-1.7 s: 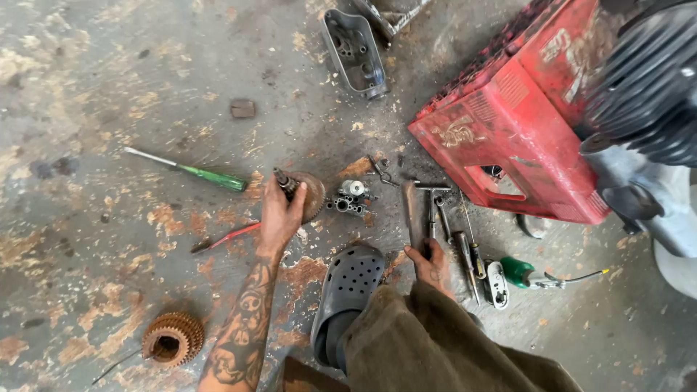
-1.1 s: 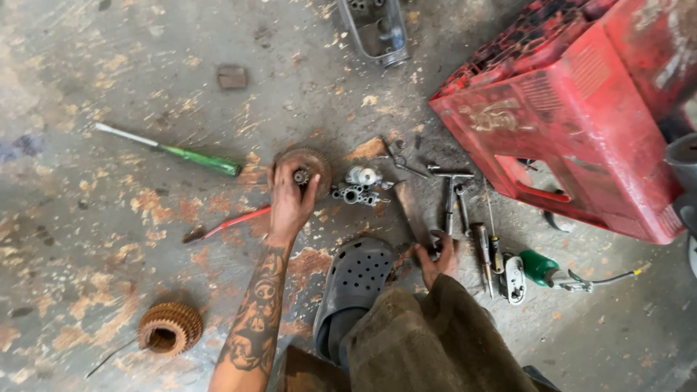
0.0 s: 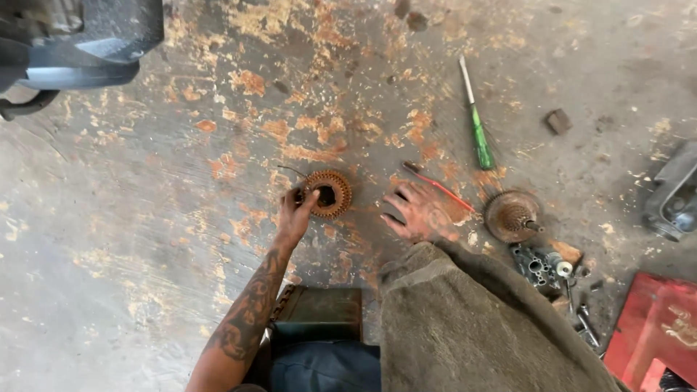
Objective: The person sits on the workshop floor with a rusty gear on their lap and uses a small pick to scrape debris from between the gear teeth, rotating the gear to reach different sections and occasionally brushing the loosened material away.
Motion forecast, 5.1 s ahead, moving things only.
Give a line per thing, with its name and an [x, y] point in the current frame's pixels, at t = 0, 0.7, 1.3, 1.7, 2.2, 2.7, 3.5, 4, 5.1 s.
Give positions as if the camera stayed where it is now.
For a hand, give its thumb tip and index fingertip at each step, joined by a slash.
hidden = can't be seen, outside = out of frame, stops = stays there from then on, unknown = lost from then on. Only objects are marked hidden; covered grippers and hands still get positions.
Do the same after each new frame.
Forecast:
rusty gear stack bound with a zip tie: [327, 193] [339, 189] [435, 211] outside outside outside outside outside outside
left hand: [319, 193]/[301, 191] [329, 196]/[312, 183] [420, 216]/[409, 178] outside outside outside outside outside outside
right hand: [384, 212]/[386, 198] [412, 200]/[405, 191] [642, 246]/[651, 235] outside outside outside outside outside outside

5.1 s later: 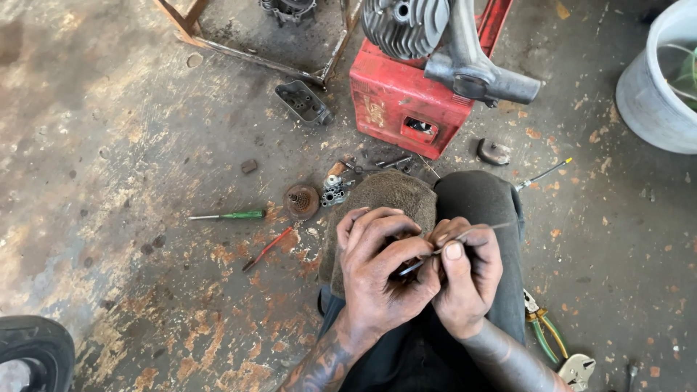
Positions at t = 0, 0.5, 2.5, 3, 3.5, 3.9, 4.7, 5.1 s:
rusty gear stack bound with a zip tie: [407, 272] [400, 267] [432, 186] [437, 202] [435, 226] [433, 236] [387, 229] [406, 239]
left hand: [436, 263]/[433, 250] [400, 263]/[404, 238] unknown
right hand: [449, 249]/[450, 245] [451, 255]/[428, 234] [409, 214]/[449, 155] [415, 217]/[445, 161] [434, 212]/[456, 167] [455, 225]/[468, 183] [332, 272]/[322, 264] [263, 240]/[247, 235]

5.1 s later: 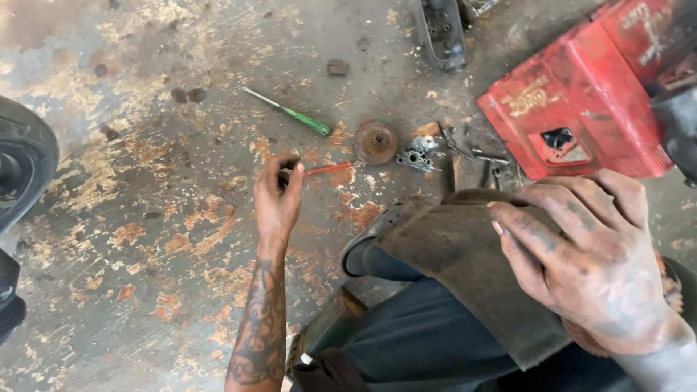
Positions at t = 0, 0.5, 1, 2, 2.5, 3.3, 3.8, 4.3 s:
rusty gear stack bound with a zip tie: [626, 305] [626, 305] [626, 305] [627, 302] [586, 300] [696, 390] outside outside
green-handled flat screwdriver: [288, 111] [292, 119] [320, 118] outside outside outside outside outside
left hand: [304, 169]/[299, 161] [311, 123]/[300, 135] [344, 145]/[331, 128] [696, 319]/[696, 263] outside/[679, 259] outside outside outside
right hand: [507, 223]/[496, 207] [473, 192]/[461, 177] [472, 179]/[470, 155] outside outside outside outside outside

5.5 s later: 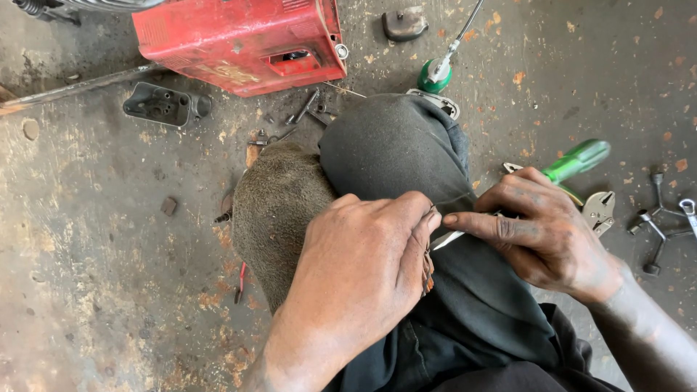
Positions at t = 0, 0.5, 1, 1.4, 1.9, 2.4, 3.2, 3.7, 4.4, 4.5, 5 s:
rusty gear stack bound with a zip tie: [423, 272] [432, 265] [434, 267] [436, 267] [439, 268] [441, 269] [439, 271] [438, 273] [390, 298] [392, 300] [408, 306]
green-handled flat screwdriver: [523, 193] [514, 210] [511, 205] [523, 194] [545, 190] [567, 199] [564, 189] [563, 193] [552, 201] [547, 203] [538, 205]
left hand: [425, 224]/[418, 242] [434, 227]/[424, 242] [436, 225]/[426, 240] [441, 222]/[429, 240] [442, 227]/[430, 243] [441, 225]/[434, 236] [446, 229]/[436, 246] [431, 247]/[436, 239] [417, 267]/[426, 263] [419, 269]/[427, 265] [422, 266]/[423, 268]
right hand: [482, 235]/[450, 223] [476, 246]/[456, 231] [473, 248]/[451, 236] [474, 247]/[449, 237] [485, 253]/[452, 239] [480, 270]/[448, 245] [454, 259]/[455, 244] [454, 267]/[455, 257] [455, 261]/[453, 255] [453, 262]/[454, 254] [452, 266]/[444, 253]

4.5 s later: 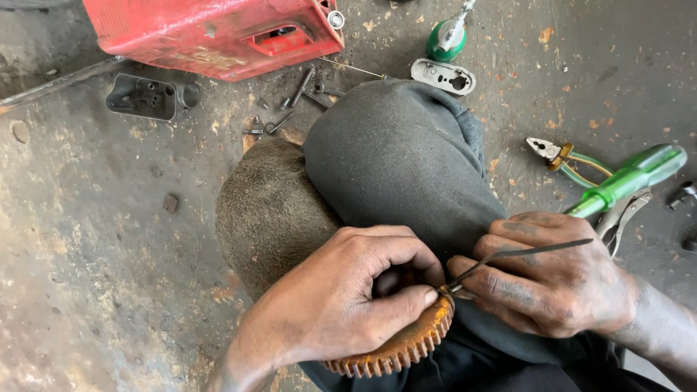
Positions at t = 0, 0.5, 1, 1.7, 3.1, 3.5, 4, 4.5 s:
rusty gear stack bound with a zip tie: [392, 334] [410, 342] [395, 345] [393, 344] [401, 332] [400, 332] [405, 334] [393, 329]
green-handled flat screwdriver: [577, 212] [565, 215] [569, 225] [567, 230] [608, 267] [605, 267] [598, 259] [584, 237]
left hand: [422, 298]/[432, 291] [425, 296]/[427, 294] [434, 300]/[433, 297] [438, 300]/[437, 302] [429, 301]/[435, 298] [435, 305]/[428, 312] [431, 303]/[434, 300] [418, 289]/[426, 285]
right hand: [464, 279]/[464, 271] [463, 284]/[453, 271] [460, 287]/[453, 270] [465, 291]/[455, 272] [555, 248]/[540, 233] [544, 261]/[533, 243] [491, 281]/[495, 265] [475, 288]/[464, 273]

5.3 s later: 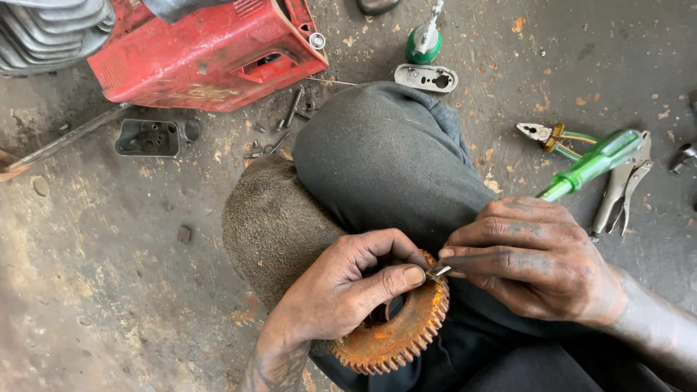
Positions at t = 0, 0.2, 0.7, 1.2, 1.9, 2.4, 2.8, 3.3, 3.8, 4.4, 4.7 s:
green-handled flat screwdriver: [548, 196] [550, 196] [562, 184] [564, 185] [551, 199] [554, 197] [555, 198] [556, 204] [569, 191] stops
left hand: [416, 277]/[424, 276] [418, 279]/[425, 277] [418, 280]/[425, 284] [420, 279]/[425, 282] [427, 286]/[433, 291] stops

